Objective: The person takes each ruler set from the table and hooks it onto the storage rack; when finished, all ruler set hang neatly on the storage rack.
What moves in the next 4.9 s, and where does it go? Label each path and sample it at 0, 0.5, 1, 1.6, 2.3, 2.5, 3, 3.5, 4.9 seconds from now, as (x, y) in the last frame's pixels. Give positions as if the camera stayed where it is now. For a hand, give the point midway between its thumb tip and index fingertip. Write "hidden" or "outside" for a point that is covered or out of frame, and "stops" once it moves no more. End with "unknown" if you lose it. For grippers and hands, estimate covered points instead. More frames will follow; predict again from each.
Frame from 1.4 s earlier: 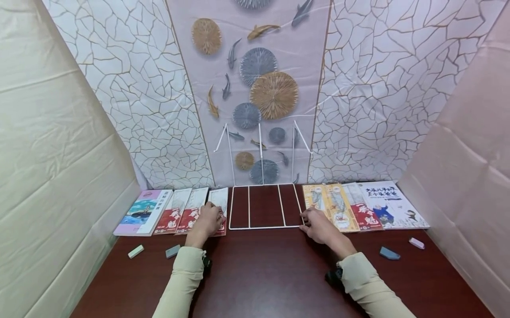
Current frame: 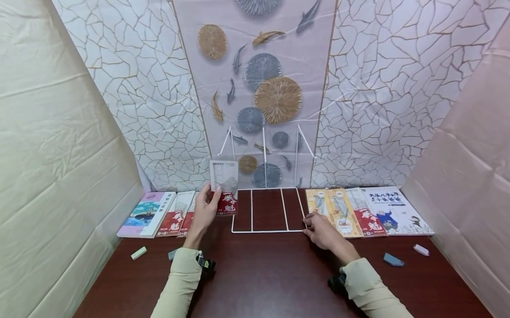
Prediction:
red and clear ruler set: (225, 187) (223, 185) (223, 186) (224, 185) (229, 171) (231, 170) (231, 164) stops
red and clear ruler set: (190, 217) (190, 217) (190, 217) (190, 217) (190, 217) (190, 217) (197, 211) (202, 213) (199, 205)
left hand: (226, 185) (224, 182) (223, 181) (223, 181) (229, 172) (224, 177) (212, 210) (214, 219) (202, 199)

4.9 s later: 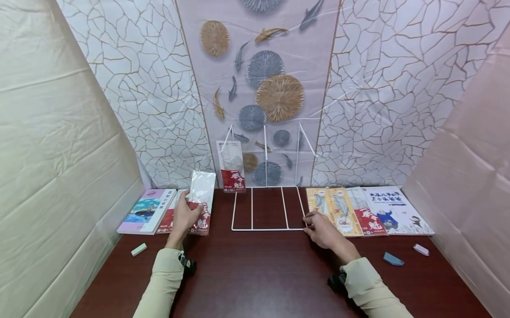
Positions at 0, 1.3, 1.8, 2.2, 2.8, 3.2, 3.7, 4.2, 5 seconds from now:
red and clear ruler set: (200, 202) (222, 186) (225, 184) (227, 178) (231, 172) stops
red and clear ruler set: (172, 211) (172, 211) (172, 211) (172, 211) (172, 211) (172, 211) (172, 211) (184, 208) (190, 209)
left hand: (202, 196) (223, 183) (225, 180) (228, 175) (231, 172) (229, 173) (210, 186) (199, 210) (192, 208)

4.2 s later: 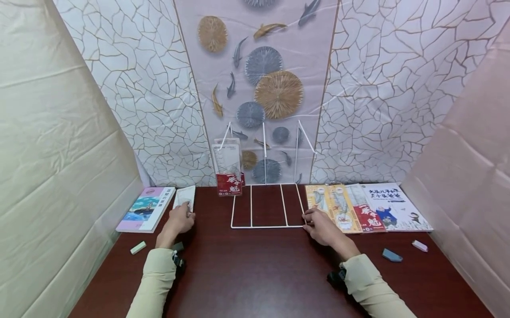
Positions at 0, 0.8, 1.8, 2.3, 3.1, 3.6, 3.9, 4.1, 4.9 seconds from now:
red and clear ruler set: (182, 206) (189, 207) (205, 175) (254, 191) (263, 190) (263, 190) (264, 189) (264, 188) (266, 171)
left hand: (198, 208) (191, 206) (210, 182) (252, 198) (262, 197) (261, 198) (262, 196) (262, 196) (267, 177)

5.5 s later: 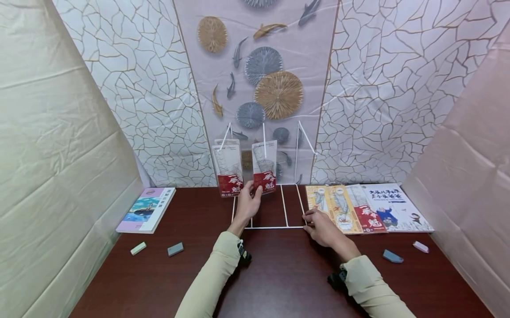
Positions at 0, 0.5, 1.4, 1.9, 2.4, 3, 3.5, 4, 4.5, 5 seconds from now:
yellow ruler set: (319, 202) (319, 202) (319, 208) (319, 207) (320, 205) (318, 192) (314, 191) (306, 174) (301, 168) (300, 165)
left hand: (265, 184) (255, 207) (242, 218) stops
right hand: (308, 221) (307, 220) (325, 204) (327, 198) (326, 197) (326, 190) (322, 188) (315, 170) (312, 163) (340, 194)

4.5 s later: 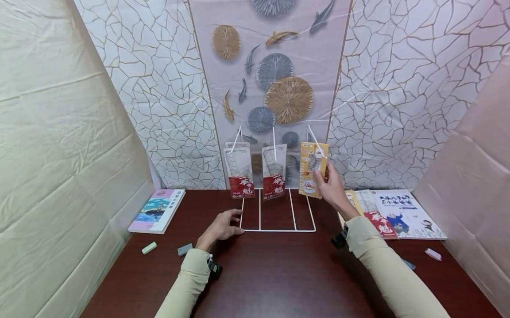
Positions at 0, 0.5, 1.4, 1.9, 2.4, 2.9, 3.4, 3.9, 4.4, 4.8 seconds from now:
yellow ruler set: (313, 170) (314, 148) stops
yellow ruler set: (353, 205) (350, 215) (347, 213) (354, 191) (334, 192) (322, 189) (318, 178) stops
red and clear ruler set: (375, 215) (375, 215) (375, 215) (375, 215) (375, 215) (375, 215) (375, 215) (375, 215) (358, 211) (357, 214)
right hand: (322, 167) (349, 198) (357, 201) (363, 188) (342, 192) (329, 188) (326, 179) (349, 189) (355, 208) (359, 206)

